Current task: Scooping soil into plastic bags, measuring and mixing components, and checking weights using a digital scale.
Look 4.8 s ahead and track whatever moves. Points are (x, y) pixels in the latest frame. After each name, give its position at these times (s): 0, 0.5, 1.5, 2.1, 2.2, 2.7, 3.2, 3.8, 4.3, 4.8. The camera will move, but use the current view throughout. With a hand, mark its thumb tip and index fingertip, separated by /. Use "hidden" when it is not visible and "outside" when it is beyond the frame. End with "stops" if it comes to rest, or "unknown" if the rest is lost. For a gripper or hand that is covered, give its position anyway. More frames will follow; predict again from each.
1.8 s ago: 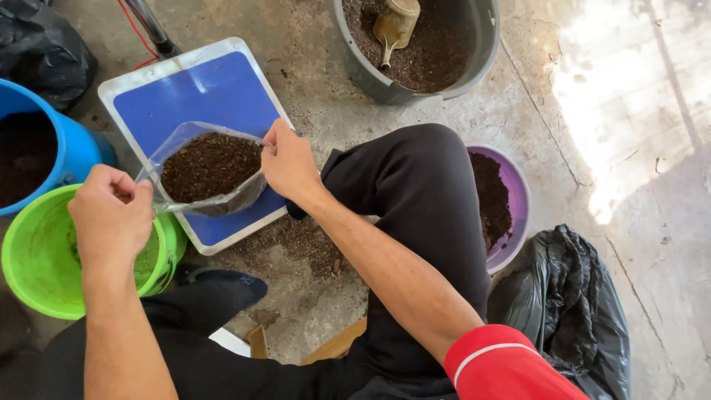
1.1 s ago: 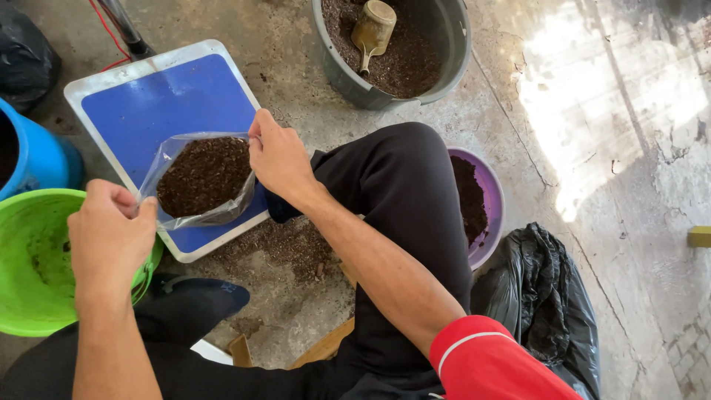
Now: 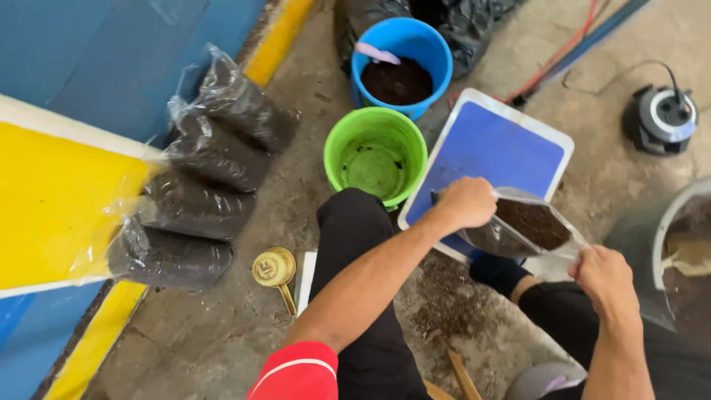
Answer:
clear plastic bag of soil: (520, 228) (538, 264) outside (106, 390) (107, 380) (80, 362) (101, 353) (116, 317) hidden hidden
left hand: (490, 202)/(484, 206) (512, 207)/(505, 217) outside outside outside (75, 399)/outside (91, 365)/(103, 371) (345, 370)/(342, 369) unknown
right hand: (584, 248)/(575, 270) (678, 258)/(667, 281) (87, 371)/(114, 386) (168, 341)/(180, 349) (165, 337)/(176, 346) (120, 319)/(133, 331) (132, 314)/(144, 311) (251, 374)/(266, 359) (432, 283)/(434, 246) (485, 199)/(476, 198)

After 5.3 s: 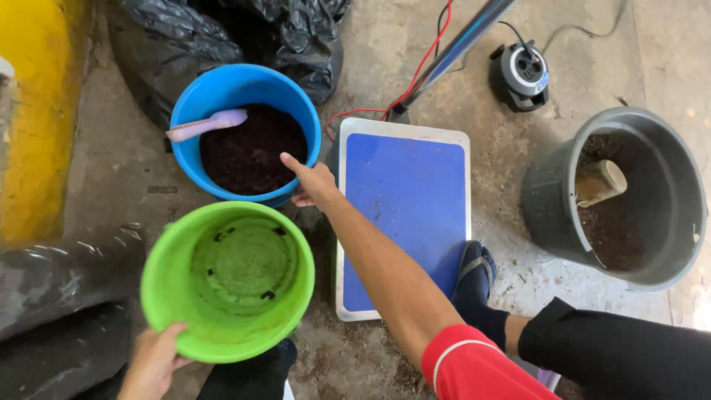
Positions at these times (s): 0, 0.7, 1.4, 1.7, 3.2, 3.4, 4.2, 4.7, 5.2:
green plastic bucket: (229, 280) (95, 178) (59, 184) stops
blue bucket of soil: (246, 136) (282, 190) (388, 219) (399, 254) (376, 220) stops
pale purple plastic scoop: (208, 124) (208, 124) (364, 190) (366, 213) (280, 215) (281, 202) (255, 179) (283, 192) (367, 229)
left hand: (182, 324)/(188, 317) (76, 236)/(90, 228) (379, 240)/(373, 196) (365, 244)/(362, 239) (286, 284)/(279, 290) (289, 279)/(292, 287) (315, 218)/(313, 225) (313, 227)/(313, 240) (391, 311)/(375, 301)
right hand: (287, 153)/(296, 175) (342, 238)/(343, 233) (419, 279)/(427, 278) (432, 294)/(431, 291) (433, 335)/(429, 316) (439, 303)/(451, 287) outside/(343, 399) outside (363, 392)/(370, 379)

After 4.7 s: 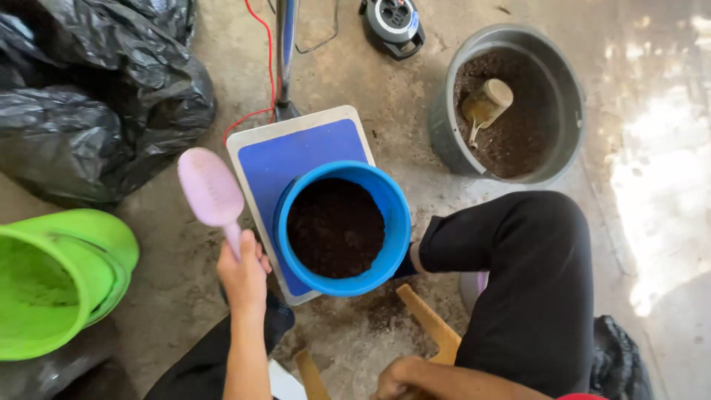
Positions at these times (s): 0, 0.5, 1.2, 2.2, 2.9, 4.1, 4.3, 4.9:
blue bucket of soil: (342, 229) (342, 229) (320, 222) (366, 225) (358, 220) (372, 216) (371, 215) (368, 220)
pale purple plastic scoop: (219, 207) (303, 221) (314, 215) (340, 221) (324, 219) (320, 217) (344, 228) (341, 237)
tan plastic chair: (411, 361) (397, 389) stops
left hand: (247, 233)/(253, 243) (316, 288)/(306, 282) (315, 223)/(311, 227) (341, 231)/(332, 224) (327, 226)/(317, 222) (321, 225)/(315, 218) (348, 234)/(338, 233) (349, 241)/(341, 237)
right hand: (374, 352)/(387, 342) (351, 345)/(362, 331) (361, 204)/(369, 193) (383, 215)/(392, 206) (378, 226)/(400, 206) (390, 208)/(393, 194) (379, 203)/(384, 191) (376, 205)/(382, 190)

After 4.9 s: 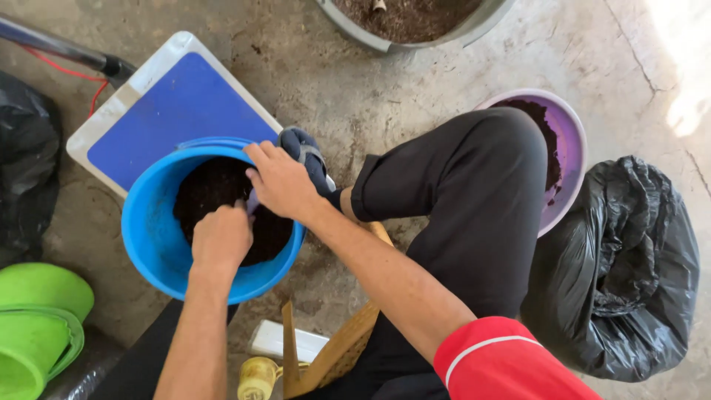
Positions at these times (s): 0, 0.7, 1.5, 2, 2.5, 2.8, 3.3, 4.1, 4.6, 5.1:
blue bucket of soil: (213, 222) (211, 219) (215, 219) (213, 220) (212, 216) (217, 223) (214, 213) (215, 197) (201, 197) (214, 201)
pale purple plastic scoop: (251, 202) (214, 217) (257, 208) (255, 212) (259, 202) (261, 233) (247, 204) (241, 188) (220, 169) (174, 213)
left hand: (247, 217)/(241, 212) (204, 236)/(206, 223) (250, 222)/(248, 220) (244, 219)/(257, 212) (250, 214)/(249, 211) (252, 248)/(254, 249) (240, 215)/(236, 211) (241, 211)/(241, 206) (223, 189)/(222, 189) (162, 236)/(173, 234)
right hand: (249, 171)/(246, 149) (245, 171)/(243, 148) (248, 167)/(250, 143) (241, 169)/(240, 144) (236, 163)/(240, 143) (243, 167)/(249, 146) (276, 221)/(288, 193) (278, 212)/(296, 191) (249, 181)/(248, 130) (262, 162)/(238, 111)

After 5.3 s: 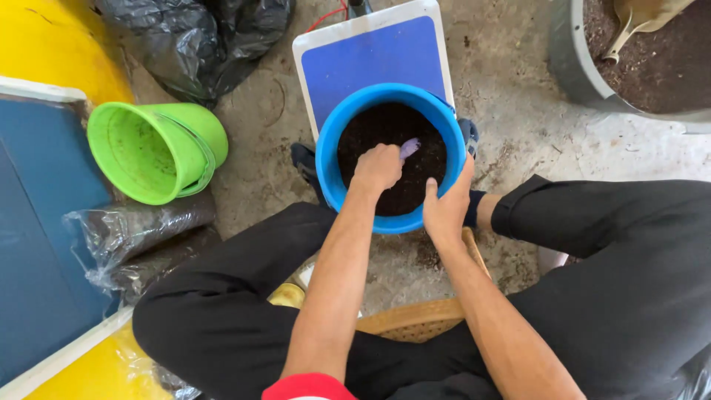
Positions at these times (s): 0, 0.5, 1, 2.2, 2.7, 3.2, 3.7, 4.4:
blue bucket of soil: (390, 158) (391, 137) (387, 160) (397, 147) (396, 147) (397, 161) (366, 164) (372, 168)
pale purple plastic scoop: (407, 150) (372, 119) (378, 179) (419, 144) (390, 118) (384, 164) (387, 161) (393, 162)
left hand: (400, 163)/(396, 161) (352, 131)/(351, 127) (362, 190)/(362, 181) (401, 163)/(407, 149) (382, 128)/(371, 131) (371, 168)/(368, 166) (378, 169)/(376, 164) (380, 172)/(378, 166)
right hand: (437, 172)/(467, 139) (446, 138)/(462, 111) (451, 163)/(462, 135) (452, 174)/(472, 150) (436, 159)/(467, 135) (454, 144)/(462, 101) (433, 189)/(453, 149) (437, 181)/(450, 159)

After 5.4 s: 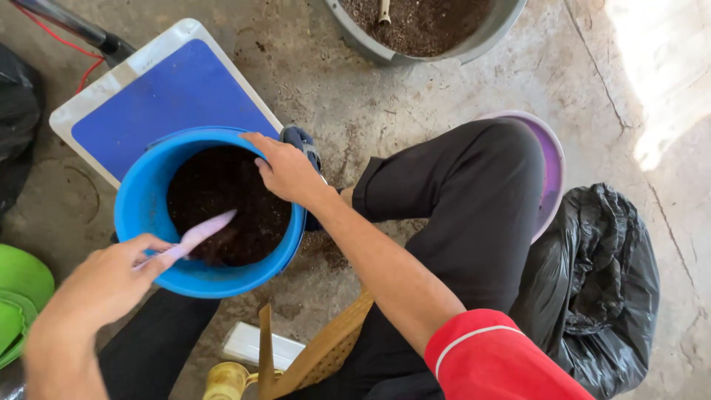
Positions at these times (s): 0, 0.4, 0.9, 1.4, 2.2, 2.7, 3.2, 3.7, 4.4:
blue bucket of soil: (210, 212) (223, 203) (218, 202) (215, 207) (211, 202) (215, 205) (208, 209) (204, 209) (212, 205)
pale purple plastic scoop: (194, 237) (242, 169) (180, 206) (222, 178) (167, 182) (243, 198) (258, 190) (188, 212) (241, 226)
left hand: (170, 257)/(166, 251) (236, 187)/(228, 183) (167, 246)/(150, 226) (206, 173)/(199, 177) (73, 177)/(87, 214) (196, 184)/(197, 208) (229, 171)/(232, 192) (124, 199)/(132, 231) (194, 206)/(194, 232)
right hand: (255, 163)/(241, 134) (293, 204)/(306, 158) (274, 161)/(278, 125) (272, 184)/(283, 149) (274, 199)/(307, 162) (282, 175)/(273, 135) (293, 207)/(293, 189) (268, 172)/(285, 147) (269, 173)/(266, 151)

